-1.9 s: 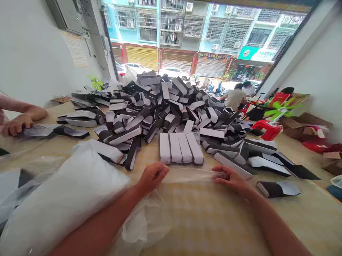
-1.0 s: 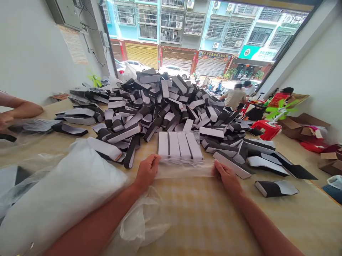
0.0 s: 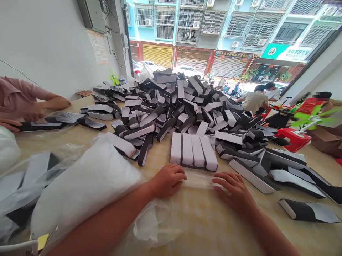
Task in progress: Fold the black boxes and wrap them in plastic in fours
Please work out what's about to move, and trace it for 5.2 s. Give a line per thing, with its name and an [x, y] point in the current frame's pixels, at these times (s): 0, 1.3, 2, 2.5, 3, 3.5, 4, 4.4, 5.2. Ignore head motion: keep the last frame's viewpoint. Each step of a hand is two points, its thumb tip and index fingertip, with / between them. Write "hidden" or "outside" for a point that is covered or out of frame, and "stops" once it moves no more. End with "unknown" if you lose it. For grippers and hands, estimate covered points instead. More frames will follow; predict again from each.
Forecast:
left hand: [181, 182]/[185, 182] [179, 177]/[182, 175] [176, 166]/[175, 165] [171, 168]/[170, 165] [178, 172]/[179, 174] [178, 176]/[177, 173] [175, 167]/[174, 168] [172, 164]/[170, 166] [171, 164]/[169, 166]
right hand: [216, 187]/[212, 183] [221, 181]/[217, 181] [223, 176]/[220, 179] [219, 172]/[219, 172] [219, 177]/[215, 175] [213, 179]/[209, 176] [218, 173]/[217, 176] [217, 171]/[221, 179] [219, 173]/[222, 171]

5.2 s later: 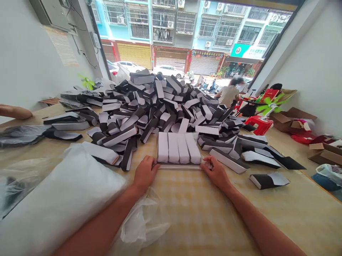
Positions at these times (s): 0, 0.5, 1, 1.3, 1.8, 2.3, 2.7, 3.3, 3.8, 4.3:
plastic-wrapped pack of four folded boxes: [178, 150] [182, 151] [186, 154] [187, 151] [187, 148] [188, 144] [191, 143] [185, 148] [186, 149] [191, 150]
left hand: [158, 164]/[155, 166] [165, 163]/[156, 163] [170, 168]/[166, 160] [169, 168]/[164, 158] [167, 165]/[162, 152] [160, 162]/[158, 158] [163, 161]/[159, 163] [156, 156]/[154, 166] [165, 162]/[158, 155] [168, 169]/[166, 152]
right hand: [201, 164]/[204, 162] [208, 161]/[208, 157] [204, 165]/[206, 166] [205, 164]/[209, 167] [208, 165]/[206, 162] [210, 163]/[208, 159] [210, 163]/[211, 162] [216, 156]/[204, 162] [203, 166]/[198, 162] [207, 173]/[208, 170]

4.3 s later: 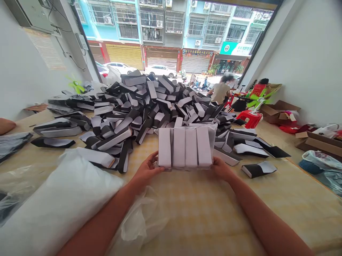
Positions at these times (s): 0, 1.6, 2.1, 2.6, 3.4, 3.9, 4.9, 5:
clear plastic bag: [140, 220] [140, 220] [140, 220] [140, 220] [140, 220] [145, 217] [139, 219] [133, 213]
left hand: [164, 167]/[161, 151] [168, 172]/[168, 161] [166, 166]/[164, 157] [153, 151]/[152, 150] [158, 152]/[158, 152] stops

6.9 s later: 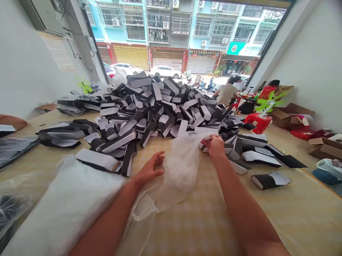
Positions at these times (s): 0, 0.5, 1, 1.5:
clear plastic bag: [183, 162] [174, 170] [173, 149] [167, 165]
left hand: [166, 172]/[166, 153] [161, 160]/[160, 150] [151, 148]/[151, 147] [156, 153]/[151, 147]
right hand: [209, 135]/[210, 135] [178, 144]/[180, 143] [192, 140]/[185, 140] [175, 160]/[166, 157]

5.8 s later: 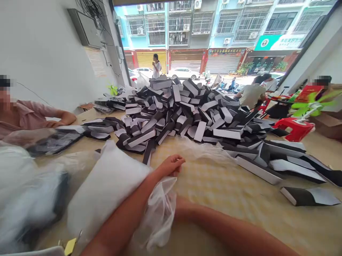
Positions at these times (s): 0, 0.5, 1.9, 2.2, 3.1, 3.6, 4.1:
clear plastic bag: [203, 153] [195, 150] [197, 145] [186, 154] [188, 147] [193, 145] [193, 149]
crumpled clear plastic bag: [159, 212] [165, 206] stops
left hand: [191, 160]/[186, 164] [181, 154]/[176, 150] [159, 146]/[162, 148] [172, 156]/[176, 144] [167, 158]/[171, 152] [182, 164]/[182, 166] [185, 169]/[180, 167]
right hand: [156, 205]/[152, 202] [198, 146]/[196, 144] [213, 123]/[206, 126] [186, 131]/[176, 126] [214, 157]/[203, 153] [207, 158]/[204, 160] [187, 172]/[186, 171]

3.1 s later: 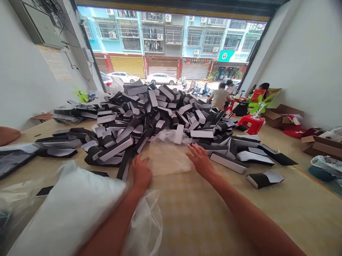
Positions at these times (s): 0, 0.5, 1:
left hand: [148, 168]/[152, 160] [164, 171]/[164, 173] [167, 176]/[162, 175]
right hand: [194, 159]/[184, 156] [187, 161]/[185, 164] [169, 180]/[169, 178]

